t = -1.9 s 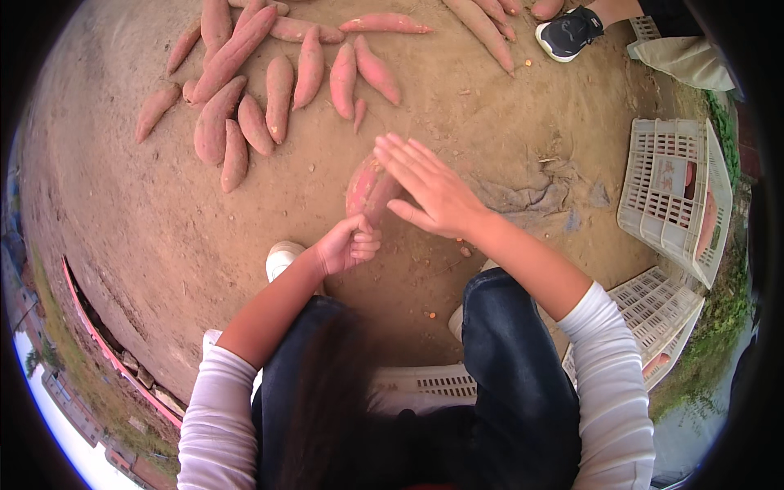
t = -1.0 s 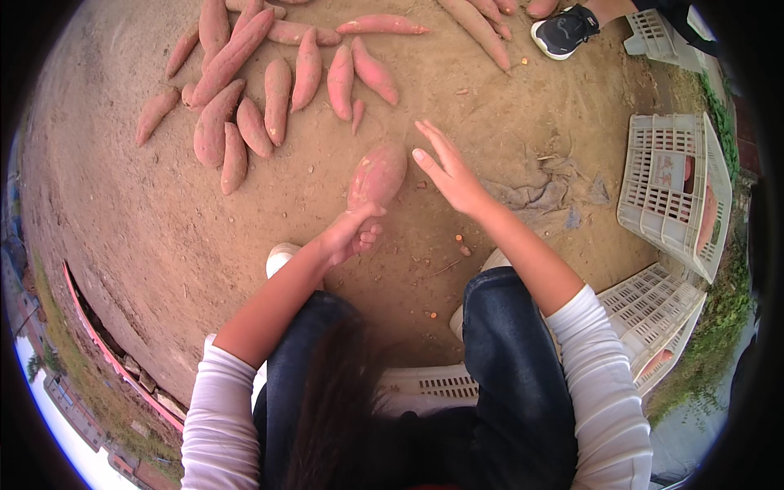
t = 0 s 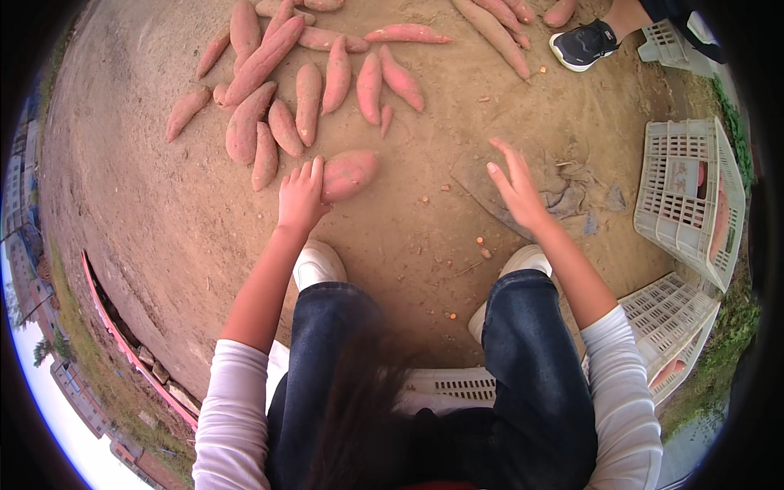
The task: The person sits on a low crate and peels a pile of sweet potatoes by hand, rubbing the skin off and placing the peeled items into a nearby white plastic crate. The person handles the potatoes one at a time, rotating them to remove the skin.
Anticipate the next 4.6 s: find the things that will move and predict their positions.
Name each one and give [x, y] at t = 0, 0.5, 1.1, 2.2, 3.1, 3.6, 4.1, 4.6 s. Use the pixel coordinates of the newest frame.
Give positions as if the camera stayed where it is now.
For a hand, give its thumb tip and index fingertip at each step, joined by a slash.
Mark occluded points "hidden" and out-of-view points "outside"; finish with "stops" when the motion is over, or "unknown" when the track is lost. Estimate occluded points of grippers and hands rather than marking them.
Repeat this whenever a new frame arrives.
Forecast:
large plump sweet potato: [343, 176] [331, 163] [338, 171] [446, 180] [454, 185] [444, 151] [433, 158] [427, 179]
left hand: [324, 205]/[321, 161] [328, 161]/[327, 156] [317, 200]/[306, 163] [436, 224]/[409, 191] [461, 223]/[461, 219] [451, 196]/[421, 171] [440, 208]/[428, 188] [435, 228]/[421, 202]

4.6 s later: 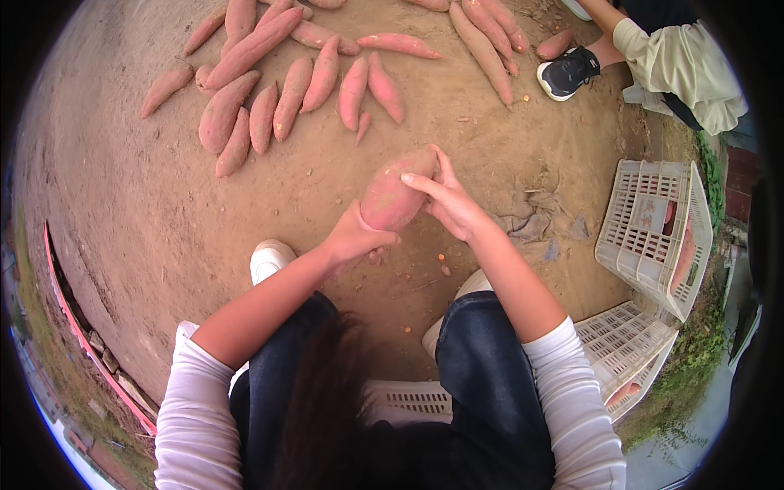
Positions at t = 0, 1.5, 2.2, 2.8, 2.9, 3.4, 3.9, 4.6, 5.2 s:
large plump sweet potato: [397, 191] [391, 159] [402, 189] [401, 232] [406, 229] [392, 243] [402, 227] [395, 229] [406, 220]
left hand: [400, 241]/[387, 213] [395, 206]/[370, 180] [397, 231]/[377, 204] [396, 264]/[376, 234] [394, 265]/[372, 232] [393, 261]/[376, 228] [392, 261]/[373, 228] [388, 259]/[367, 227] [388, 255]/[369, 226]
right hand: [411, 172]/[431, 151] [424, 133]/[419, 144] [422, 135]/[457, 100] [390, 185]/[398, 140] [401, 173]/[419, 131] [385, 192]/[388, 152] [414, 169]/[432, 133] [403, 198]/[394, 163] [428, 154]/[444, 117]

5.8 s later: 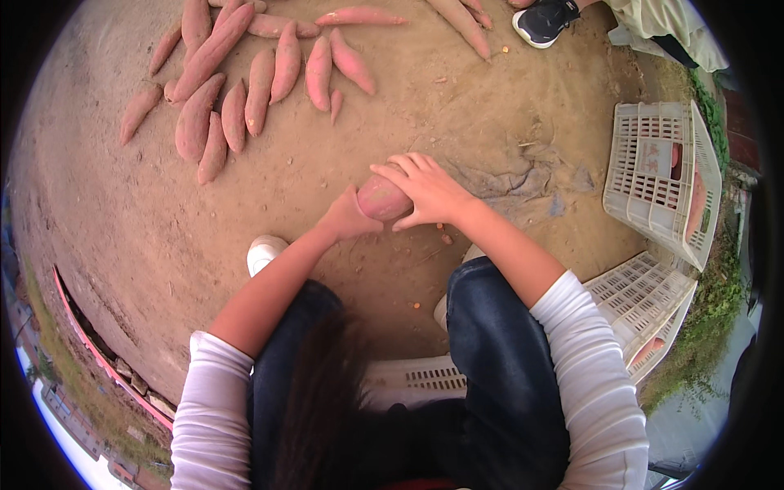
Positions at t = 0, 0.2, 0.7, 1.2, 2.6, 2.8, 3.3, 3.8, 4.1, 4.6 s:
large plump sweet potato: [386, 196] [385, 194] [380, 192] [381, 183] [363, 128] [374, 122] [368, 131] [380, 157] [403, 153] [366, 152]
left hand: [377, 226]/[360, 198] [375, 224]/[354, 196] [354, 218]/[334, 218] [348, 196]/[336, 202] [376, 124]/[339, 104] [380, 133]/[340, 100] [344, 116]/[338, 118] [284, 128]/[289, 131] [301, 133]/[294, 132] [338, 116]/[343, 123]
right hand: [397, 214]/[378, 162] [409, 207]/[380, 164] [410, 205]/[379, 161] [410, 201]/[385, 155] [354, 180]/[389, 127] [361, 174]/[399, 124] [368, 181]/[400, 121] [383, 163]/[385, 161] [403, 176]/[413, 151] [368, 202]/[395, 146]

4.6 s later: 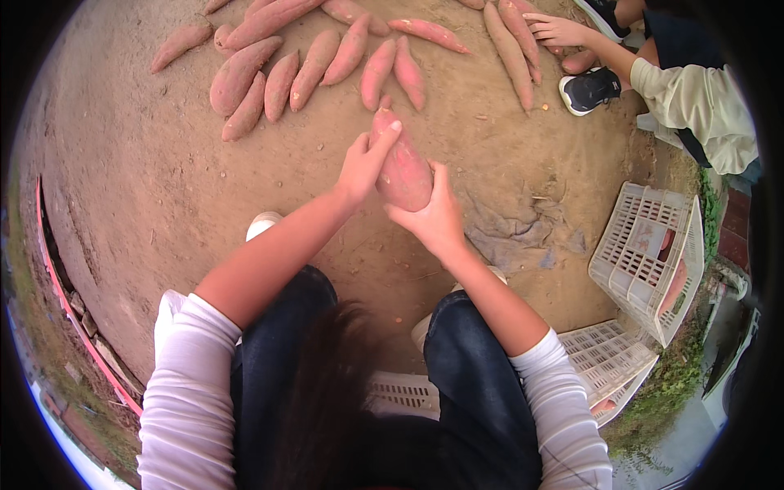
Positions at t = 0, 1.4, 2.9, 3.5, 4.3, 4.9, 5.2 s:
large plump sweet potato: [401, 162] [429, 188] [436, 194] [435, 192] [400, 185] [411, 162] [407, 162]
left hand: [388, 120]/[384, 127] [343, 95]/[342, 73] [371, 176]/[412, 126] [403, 225]/[419, 178] [398, 175]/[412, 200] [398, 150]/[417, 183] [382, 139]/[416, 179]
right hand: [390, 209]/[428, 165] [443, 194]/[423, 202] [448, 208]/[432, 217] [474, 144]/[463, 156] [482, 115]/[491, 91] [417, 156]/[445, 120] [444, 137]/[442, 116]

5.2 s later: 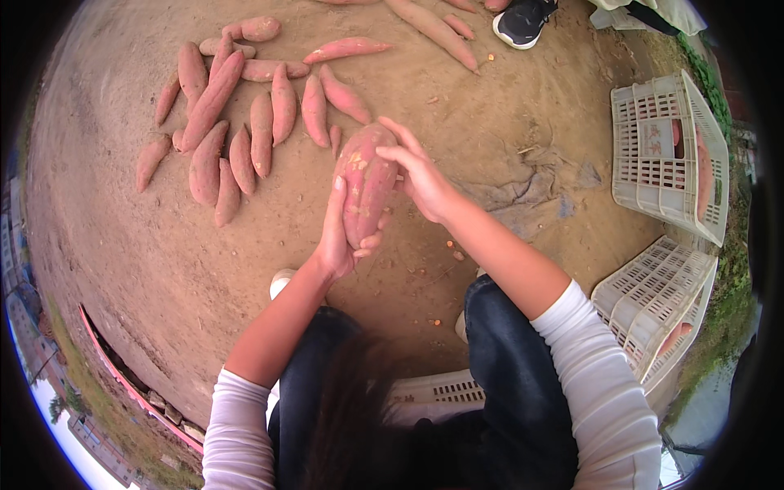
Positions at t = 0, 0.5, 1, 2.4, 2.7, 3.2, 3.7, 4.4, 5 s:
large plump sweet potato: [368, 183] [406, 183] [518, 172] hidden hidden hidden hidden hidden hidden
slender tapered sweet potato: [283, 104] [283, 104] [283, 104] [283, 104] [283, 104] [283, 104] [292, 104] [328, 194] [371, 157]
left hand: [332, 175]/[386, 192] [377, 196]/[396, 233] [355, 216]/[359, 223] [315, 203]/[318, 201] [280, 167]/[268, 162] [274, 152]/[274, 154] [299, 141]/[291, 147] [326, 200]/[319, 204] [344, 198]/[353, 167]
right hand: [385, 146]/[386, 122] [415, 147]/[407, 139] [505, 197]/[521, 153] [644, 244]/[637, 252] [534, 215]/[541, 220] [521, 209]/[525, 211] [522, 218]/[525, 222] [370, 172]/[362, 202] [373, 181]/[376, 155]

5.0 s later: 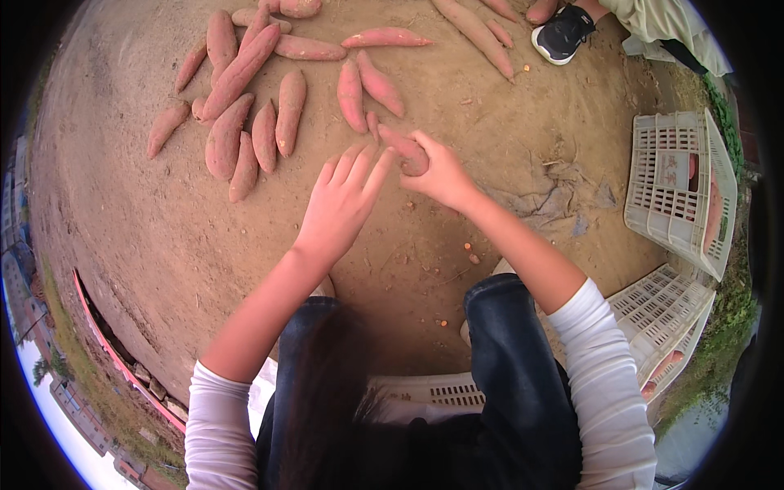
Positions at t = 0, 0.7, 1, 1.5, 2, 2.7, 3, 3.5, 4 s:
slender tapered sweet potato: [403, 149] [418, 164] [415, 166] [421, 172] [418, 176] [417, 179] stops
left hand: [374, 187]/[389, 157] [385, 155]/[382, 155] [409, 186]/[401, 175] [402, 171]/[402, 164] [413, 193]/[409, 183] [398, 184]/[402, 173] [406, 192]/[402, 187] [398, 182]/[395, 174] [424, 214]/[421, 205]
right hand: [401, 174]/[407, 148] [429, 189]/[423, 175] [419, 163]/[426, 159] [424, 184]/[424, 172] [435, 178]/[431, 167] [429, 193]/[431, 178] [426, 189]/[427, 178] [436, 205]/[435, 190] [428, 178]/[436, 169]

